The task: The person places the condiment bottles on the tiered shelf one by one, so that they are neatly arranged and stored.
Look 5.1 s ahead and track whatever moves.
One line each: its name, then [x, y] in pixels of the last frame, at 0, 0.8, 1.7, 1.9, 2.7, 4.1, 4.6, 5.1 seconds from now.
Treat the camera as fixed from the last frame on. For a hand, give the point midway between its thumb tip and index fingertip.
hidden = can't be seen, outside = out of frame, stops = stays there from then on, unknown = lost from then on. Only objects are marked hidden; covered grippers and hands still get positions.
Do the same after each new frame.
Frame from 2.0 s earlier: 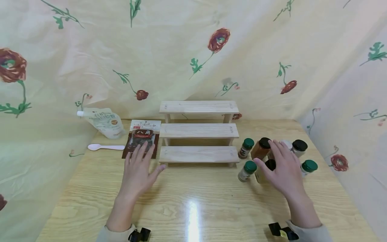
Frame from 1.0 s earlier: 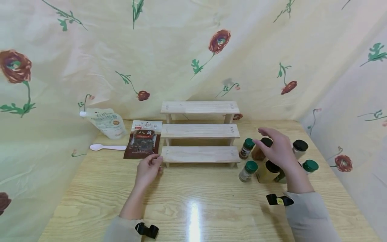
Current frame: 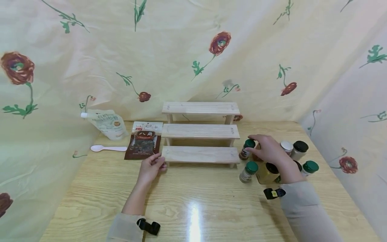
small green-capped spice bottle with white label: [247, 149] [250, 140] [252, 124] [249, 122] [226, 108] [197, 100] [186, 99] [182, 99]
right hand: [253, 143] [257, 134] [261, 117] [259, 114] [233, 99] [202, 91] [190, 90] [185, 90]

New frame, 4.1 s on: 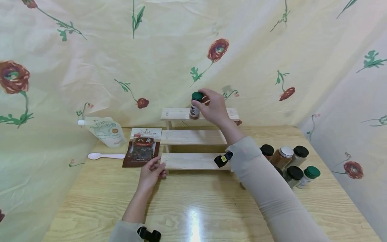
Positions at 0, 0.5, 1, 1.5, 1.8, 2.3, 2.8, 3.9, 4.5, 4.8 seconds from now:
small green-capped spice bottle with white label: [195, 106] [185, 104] [181, 104] [174, 104] stops
right hand: [200, 97] [189, 95] [183, 95] [178, 93] [179, 94] [194, 110] [219, 125] [256, 130] [267, 137] [269, 142]

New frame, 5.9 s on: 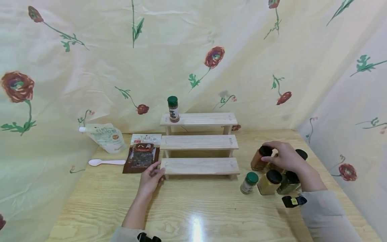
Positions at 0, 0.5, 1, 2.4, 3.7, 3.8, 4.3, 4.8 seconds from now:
black-capped jar of red spice: [261, 158] [259, 145] [257, 136] [234, 115] [206, 109] [205, 108] [200, 107] [200, 108]
right hand: [268, 152] [266, 138] [266, 127] [242, 105] [211, 99] [209, 99] [203, 98] [205, 98]

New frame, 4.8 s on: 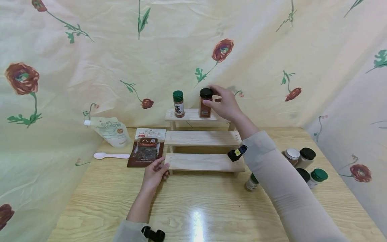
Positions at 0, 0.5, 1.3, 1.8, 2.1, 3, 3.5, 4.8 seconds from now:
white-capped jar of brown spice: [291, 156] [291, 156] [291, 156] [291, 156] [291, 156] [290, 162] [287, 161] [268, 118]
right hand: [211, 94] [228, 99] [256, 111] [275, 119] [283, 130] [294, 151] [291, 155] [277, 106]

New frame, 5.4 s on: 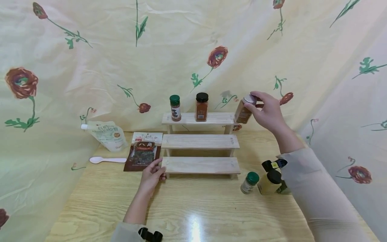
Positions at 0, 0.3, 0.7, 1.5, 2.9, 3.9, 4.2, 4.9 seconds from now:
white-capped jar of brown spice: [245, 110] [237, 109] [229, 108] stops
right hand: [254, 99] [245, 98] [236, 98] [234, 97] [275, 126] [300, 148] [303, 153] [301, 156]

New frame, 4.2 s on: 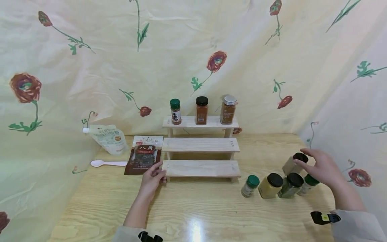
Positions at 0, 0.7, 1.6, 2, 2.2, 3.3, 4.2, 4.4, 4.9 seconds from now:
black-capped jar of pale beige powder: [294, 165] [293, 164] [277, 148] [266, 144] [264, 142] [229, 138] [207, 134] [203, 135] [189, 135]
right hand: [303, 156] [301, 158] [289, 141] [279, 137] [274, 135] [237, 128] [211, 127] [206, 127] [192, 127]

